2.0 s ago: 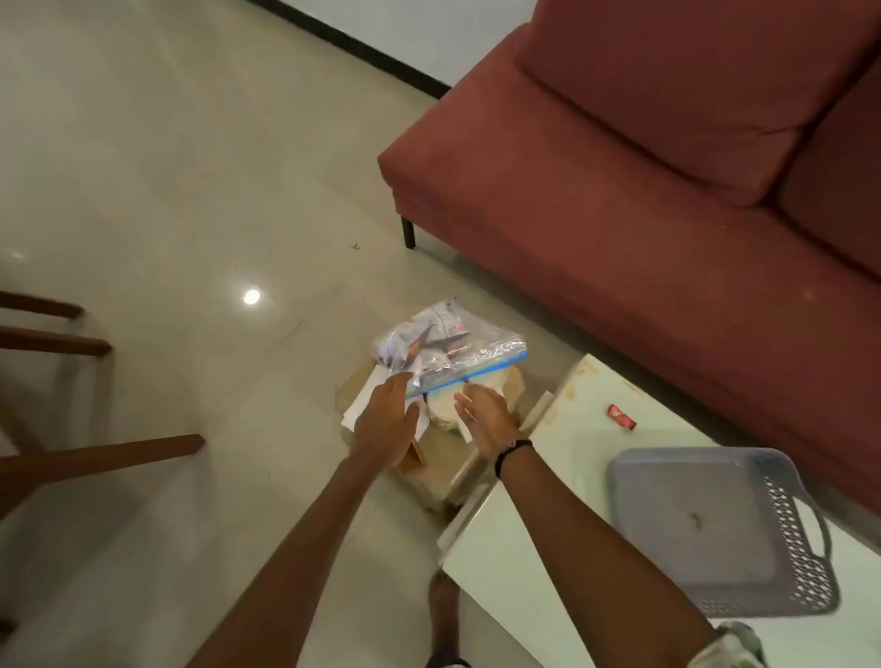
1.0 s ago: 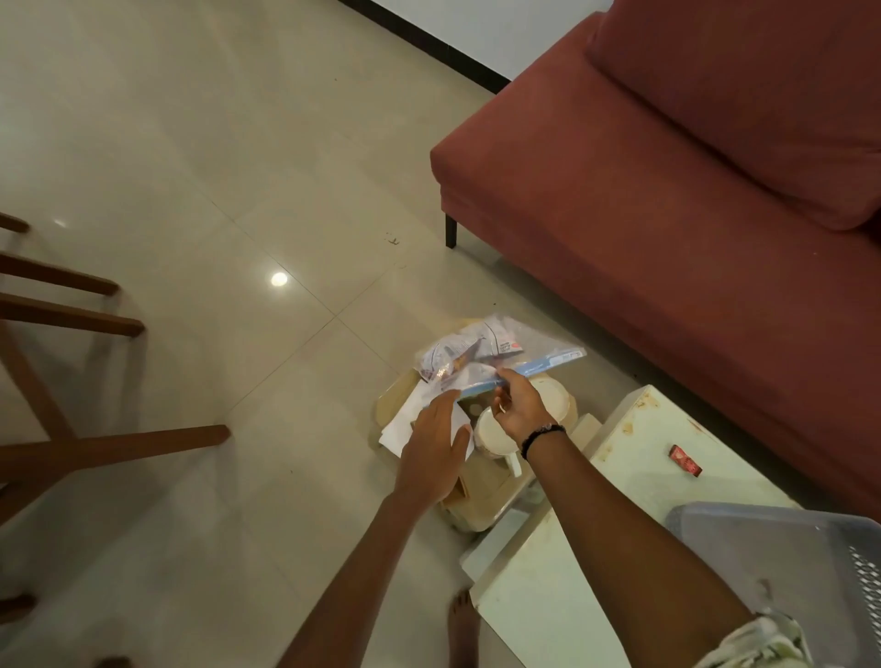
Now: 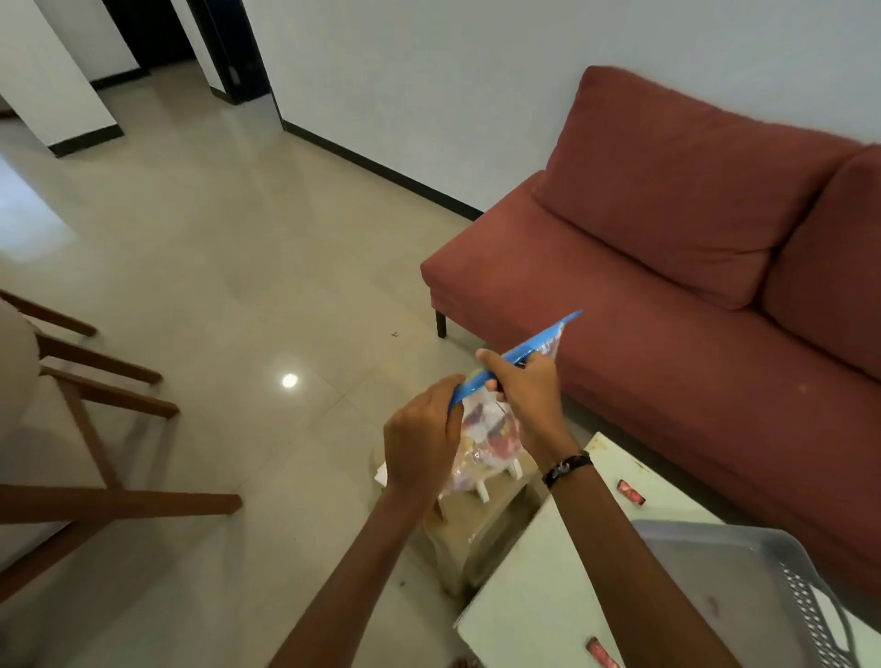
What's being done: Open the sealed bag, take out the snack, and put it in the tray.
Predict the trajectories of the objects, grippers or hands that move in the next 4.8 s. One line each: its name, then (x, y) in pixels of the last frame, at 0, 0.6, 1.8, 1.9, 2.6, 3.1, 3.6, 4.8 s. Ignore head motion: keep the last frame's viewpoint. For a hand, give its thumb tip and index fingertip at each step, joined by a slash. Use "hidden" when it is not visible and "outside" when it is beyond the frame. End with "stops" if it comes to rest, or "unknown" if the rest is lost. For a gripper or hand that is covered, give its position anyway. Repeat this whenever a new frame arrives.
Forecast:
clear zip bag with blue seal: (493, 413) outside outside outside outside outside outside outside
left hand: (474, 397)/(460, 382) outside outside outside outside outside outside outside
right hand: (481, 351)/(489, 362) outside outside outside outside outside outside outside

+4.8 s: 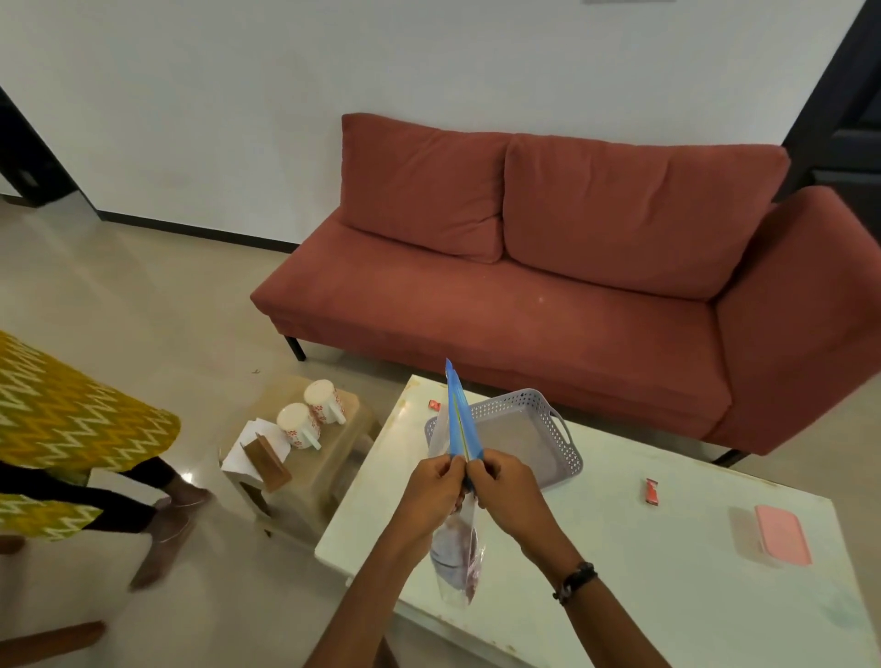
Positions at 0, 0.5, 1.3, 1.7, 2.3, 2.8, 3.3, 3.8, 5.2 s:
clear zip bag with blue seal: (457, 503) (471, 463) (454, 519) (453, 518) (445, 543) (436, 535) (450, 504) (419, 530) (451, 511)
red and yellow bhujia snack packet: hidden hidden hidden hidden hidden hidden (442, 532) (405, 530) (429, 485)
dark salted peanuts packet: hidden hidden hidden hidden hidden hidden (455, 494) hidden (435, 518)
left hand: (460, 454)/(473, 479) (465, 447)/(464, 468) (448, 466)/(432, 459) (447, 471)/(437, 475) (437, 465)/(424, 464) (407, 467)/(406, 488) (386, 444)/(386, 462) (385, 448)/(392, 465) (405, 431)/(406, 445)
right hand: (470, 461)/(474, 483) (489, 453)/(493, 478) (446, 470)/(449, 471) (471, 472)/(474, 473) (437, 472)/(440, 475) (448, 459)/(449, 459) (512, 431)/(506, 436) (438, 519)/(425, 522) (449, 449)/(446, 451)

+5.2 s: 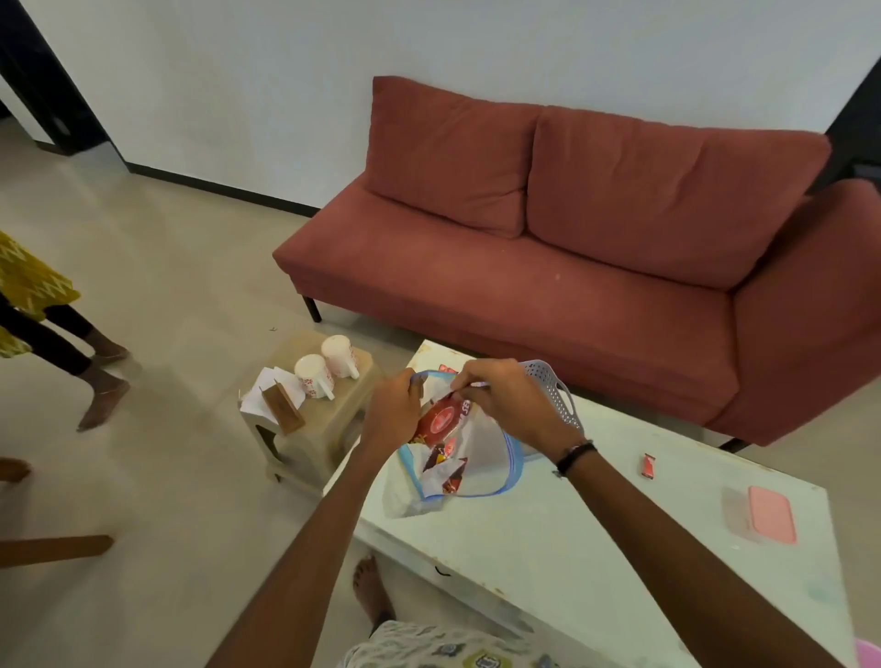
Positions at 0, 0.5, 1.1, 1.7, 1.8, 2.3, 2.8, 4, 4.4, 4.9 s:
clear zip bag with blue seal: (458, 448) (481, 423) (507, 357) (513, 368) (513, 368) (502, 386) (483, 397) (498, 390) (501, 391) (493, 394)
red and yellow bhujia snack packet: (440, 420) (514, 327) (575, 329) (549, 370) (547, 374) stops
dark salted peanuts packet: (443, 452) (470, 419) (487, 352) (495, 357) (495, 357) (482, 380) (475, 413) (561, 404) stops
red and yellow bhujia snack packet: (443, 478) (472, 418) (498, 366) (507, 372) (505, 373) (495, 389) (485, 404) (493, 399) (495, 400) (485, 411)
left hand: (421, 371)/(420, 386) (438, 343)/(445, 367) (460, 322)/(466, 328) (475, 335)/(484, 338) (477, 334)/(487, 338) (464, 355)/(470, 361) (451, 363)/(458, 365) (464, 359)/(465, 363) stops
right hand: (462, 389)/(458, 390) (555, 304)/(558, 312) (604, 326)/(602, 331) (559, 383)/(558, 385) (556, 386)/(560, 387) (492, 415)/(486, 407) (498, 411)/(493, 410) (578, 396)/(572, 399) (577, 387)/(582, 387) (497, 456)/(498, 444)

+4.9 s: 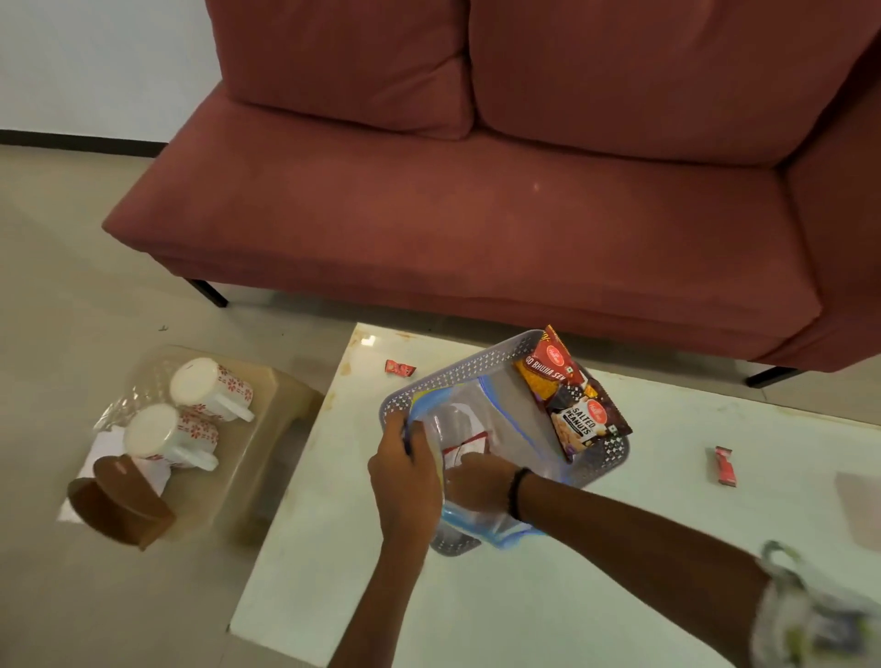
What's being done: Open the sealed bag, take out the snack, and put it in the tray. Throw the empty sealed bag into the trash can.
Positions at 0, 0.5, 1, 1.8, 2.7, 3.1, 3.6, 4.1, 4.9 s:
clear zip bag with blue seal: (479, 461) (471, 489) (453, 454) (470, 449) (478, 435) (597, 497) hidden hidden outside
red and yellow bhujia snack packet: (467, 449) (475, 450) (454, 455) (557, 397) (544, 407) stops
left hand: (413, 414)/(414, 409) (392, 433)/(396, 427) (389, 411)/(388, 411) (400, 412)/(392, 412) (391, 413)/(407, 419) (458, 381)/(509, 450) outside unknown
right hand: (501, 527)/(499, 508) (483, 479)/(473, 475) (459, 429)/(441, 423) (586, 387)/(584, 407) (504, 550)/(557, 441) (660, 530)/(649, 517) unknown

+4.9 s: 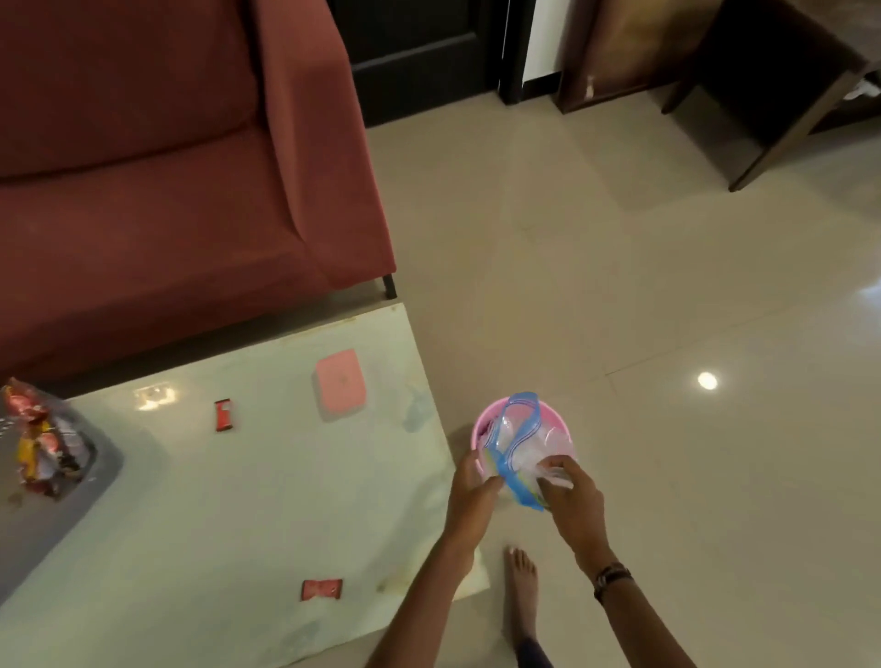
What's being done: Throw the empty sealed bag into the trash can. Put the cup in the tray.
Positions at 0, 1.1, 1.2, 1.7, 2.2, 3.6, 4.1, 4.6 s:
left hand: (505, 479)/(499, 454) (491, 425)/(489, 411) (463, 423)/(460, 406) outside outside outside outside outside
right hand: (537, 484)/(536, 474) (523, 440)/(515, 403) (503, 429)/(493, 398) (118, 526)/(79, 509) outside outside outside outside

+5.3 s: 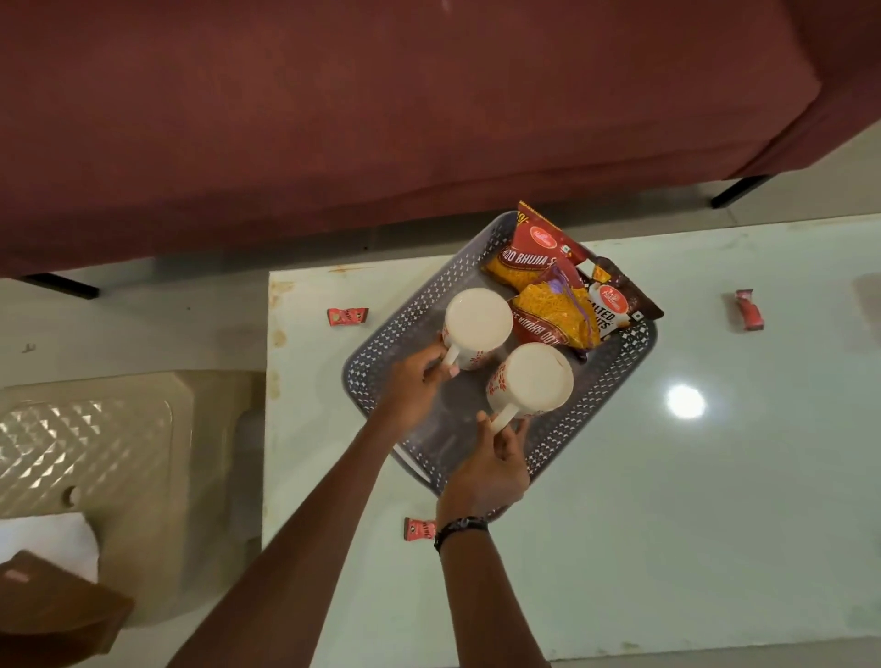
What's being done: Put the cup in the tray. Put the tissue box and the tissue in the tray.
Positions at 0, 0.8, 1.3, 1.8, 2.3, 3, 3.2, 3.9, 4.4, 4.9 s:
brown wooden tissue holder: (58, 610) (58, 610) (58, 610) (32, 616) (11, 621) (368, 442) (421, 421) (413, 424) (413, 424) hidden
stack of white tissues: (50, 544) (50, 544) (50, 544) (50, 544) (50, 544) (50, 544) (50, 544) (50, 544) (50, 544) (61, 570)
left hand: (455, 364)/(458, 356) (435, 369)/(431, 340) (192, 531)/(170, 499) outside outside (361, 490)/(321, 435) (420, 450)/(389, 413) (357, 474)/(338, 452) (69, 648)/(45, 637) (16, 630)/(15, 652)
right hand: (482, 415)/(494, 411) (483, 427)/(497, 418) (247, 490)/(241, 481) outside outside (409, 451)/(397, 437) (455, 433)/(443, 419) (407, 463)/(401, 438) (101, 564)/(82, 557) (35, 568)/(37, 511)

